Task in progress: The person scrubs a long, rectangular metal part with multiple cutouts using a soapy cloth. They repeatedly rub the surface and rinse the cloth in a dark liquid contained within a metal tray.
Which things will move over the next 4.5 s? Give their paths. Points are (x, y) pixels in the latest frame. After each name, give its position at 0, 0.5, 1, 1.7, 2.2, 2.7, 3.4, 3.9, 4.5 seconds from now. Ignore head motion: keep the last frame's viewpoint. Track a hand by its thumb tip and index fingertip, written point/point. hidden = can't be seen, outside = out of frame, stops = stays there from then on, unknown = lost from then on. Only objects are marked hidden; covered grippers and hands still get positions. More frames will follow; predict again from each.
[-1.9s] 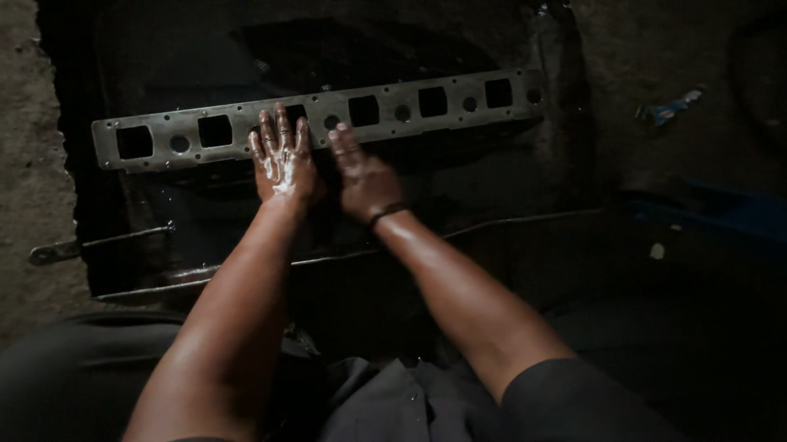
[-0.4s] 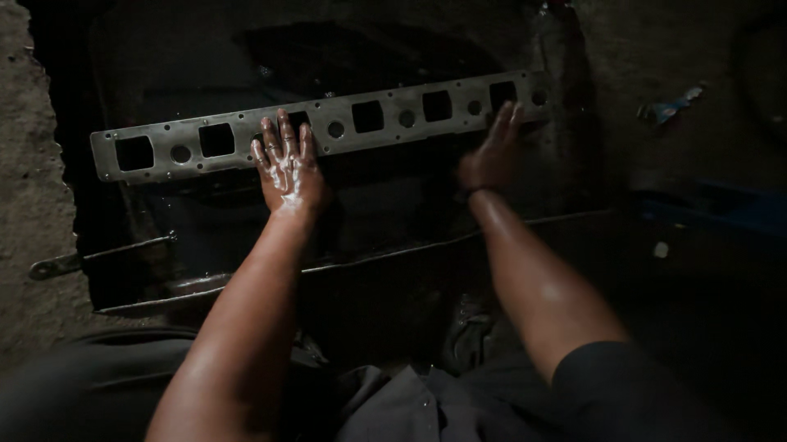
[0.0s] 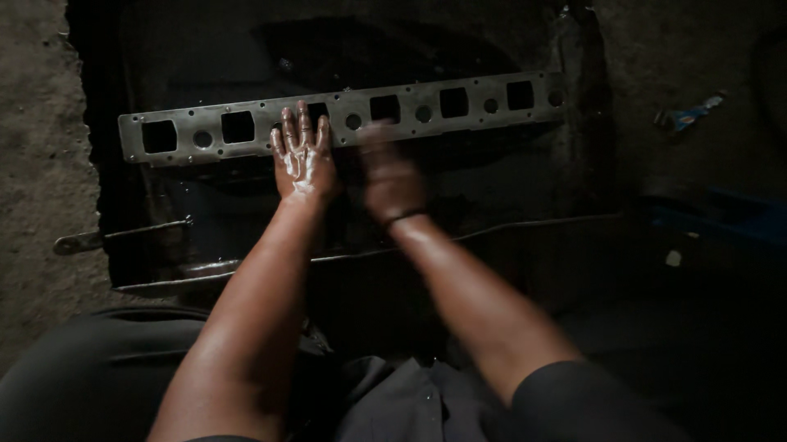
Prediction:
left hand: (325, 154)/(322, 114) (326, 152)/(320, 113) (321, 148)/(317, 112) (331, 160)/(314, 111) (336, 157)/(312, 112) (334, 150)/(312, 106) (364, 161)/(350, 99) (369, 162)/(352, 100) (373, 158)/(356, 98)
right hand: (389, 175)/(370, 129) (369, 177)/(339, 132) (429, 159)/(437, 111) (436, 172)/(447, 118) (508, 151)/(535, 108) (494, 120)/(533, 105) (509, 98)/(551, 87) (496, 116)/(540, 104) (516, 80)/(557, 65)

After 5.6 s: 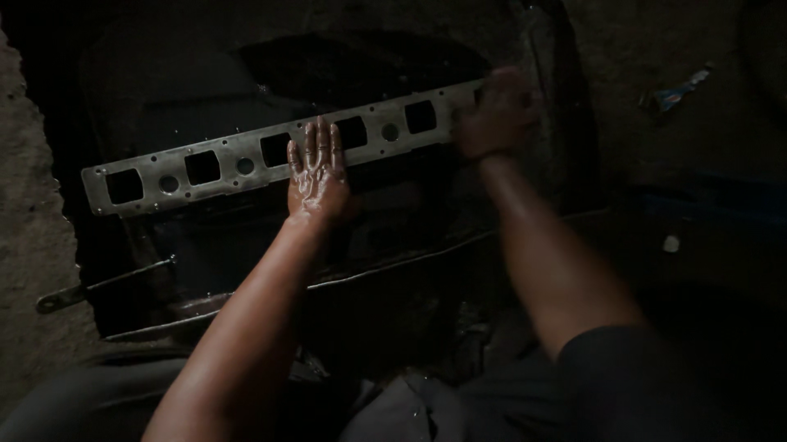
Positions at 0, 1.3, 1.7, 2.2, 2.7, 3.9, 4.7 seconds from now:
left hand: (353, 188)/(331, 124) (359, 190)/(331, 123) (361, 195)/(330, 124) (362, 194)/(328, 124) (366, 200)/(332, 125) (339, 184)/(334, 130) (342, 183)/(333, 132)
right hand: (454, 96)/(496, 70) (462, 91)/(494, 67) (465, 98)/(495, 68) (449, 102)/(479, 72) (469, 91)/(513, 66) (490, 100)/(503, 76) (548, 72)/(539, 64)

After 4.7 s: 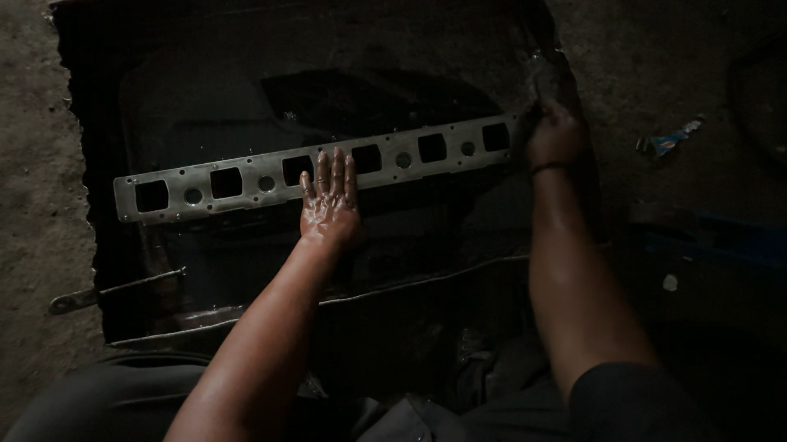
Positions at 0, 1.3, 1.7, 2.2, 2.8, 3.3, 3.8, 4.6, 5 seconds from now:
left hand: (353, 205)/(347, 157) (356, 212)/(345, 156) (361, 213)/(346, 154) (357, 211)/(344, 157) (330, 189)/(325, 150) (322, 191)/(313, 152) (329, 191)/(316, 154) stops
right hand: (550, 110)/(541, 101) (445, 136)/(479, 106) (417, 142)/(442, 113) (378, 157)/(407, 120) (435, 145)/(452, 118) (403, 154)/(420, 124) (351, 170)/(364, 136) (408, 144)/(429, 109) (381, 160)/(391, 131)

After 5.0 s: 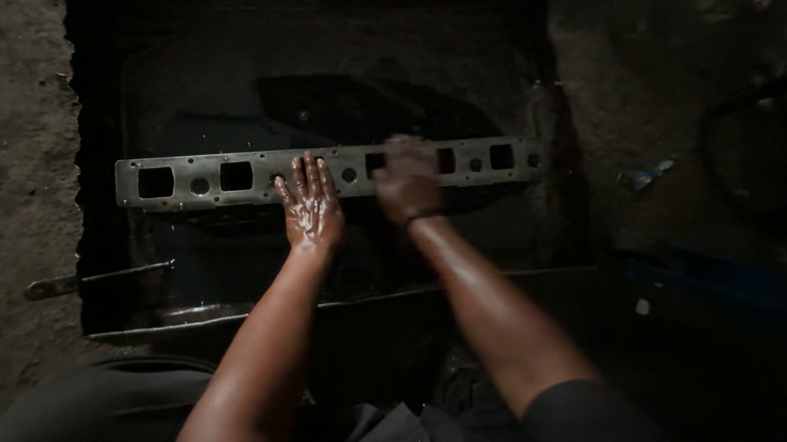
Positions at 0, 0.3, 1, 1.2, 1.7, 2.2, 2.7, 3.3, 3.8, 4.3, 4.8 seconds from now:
small dark scrubbing cloth: hidden hidden hidden hidden hidden (353, 172) (346, 160) (337, 146) (336, 161) (340, 178) (345, 180)
left hand: (330, 198)/(319, 159) (332, 198)/(321, 159) (306, 187)/(290, 146) (285, 201)/(262, 159) (307, 213)/(271, 157) (289, 201)/(271, 162) (290, 197)/(275, 159) (292, 195)/(286, 154) (294, 197)/(281, 153) stops
right hand: (384, 172)/(395, 145) (367, 178)/(376, 143) (329, 187)/(334, 151) (360, 190)/(369, 156) (387, 179)/(388, 150) (343, 200)/(348, 171) (326, 197)/(348, 155) (312, 185)/(334, 144) (311, 204)/(332, 160) (316, 218)/(338, 176) (315, 223)/(339, 180)

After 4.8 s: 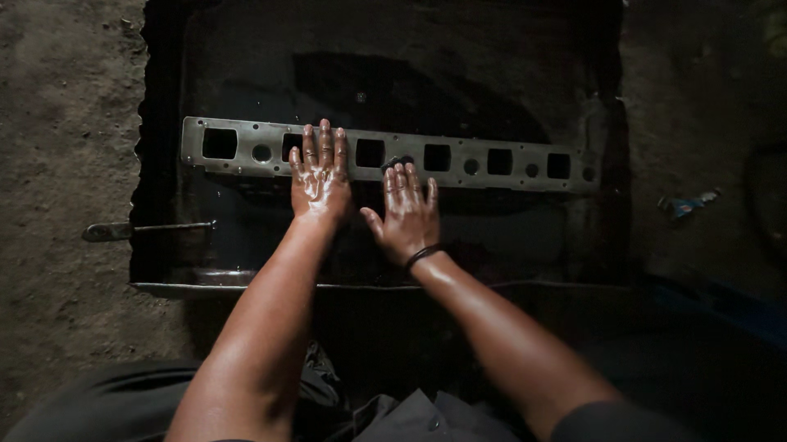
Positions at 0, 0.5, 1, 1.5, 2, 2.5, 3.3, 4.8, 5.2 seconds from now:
small dark scrubbing cloth: (397, 163) (401, 164) (402, 160) (419, 149) (426, 145) (421, 128) (425, 146) (422, 125) (426, 129)
right hand: (364, 201)/(391, 162) (364, 208)/(391, 165) (365, 198)/(393, 159) (388, 184)/(417, 148) (392, 177)/(420, 142) (388, 165)/(414, 131) (391, 178)/(419, 144) (387, 159)/(417, 128) (392, 164)/(419, 133)

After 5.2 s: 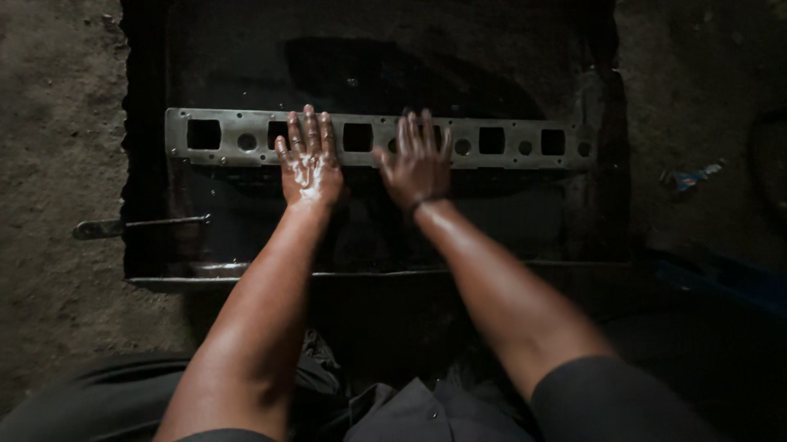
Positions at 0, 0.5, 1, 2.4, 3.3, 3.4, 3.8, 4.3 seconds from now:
small dark scrubbing cloth: (411, 114) (407, 110) (407, 111) (401, 111) (391, 133) (373, 145) (371, 121) (380, 120)
left hand: (332, 166)/(320, 113) (333, 169)/(318, 109) (351, 184)/(321, 111) (350, 185)/(319, 113) (340, 161)/(320, 112) (345, 175)/(320, 123) (340, 165)/(320, 120) (341, 163)/(322, 116)
right hand: (379, 151)/(405, 119) (374, 143)/(401, 117) (377, 144)/(404, 117) (368, 142)/(398, 112) (355, 181)/(381, 137) (353, 189)/(374, 144) (348, 171)/(366, 125) (351, 166)/(376, 124)

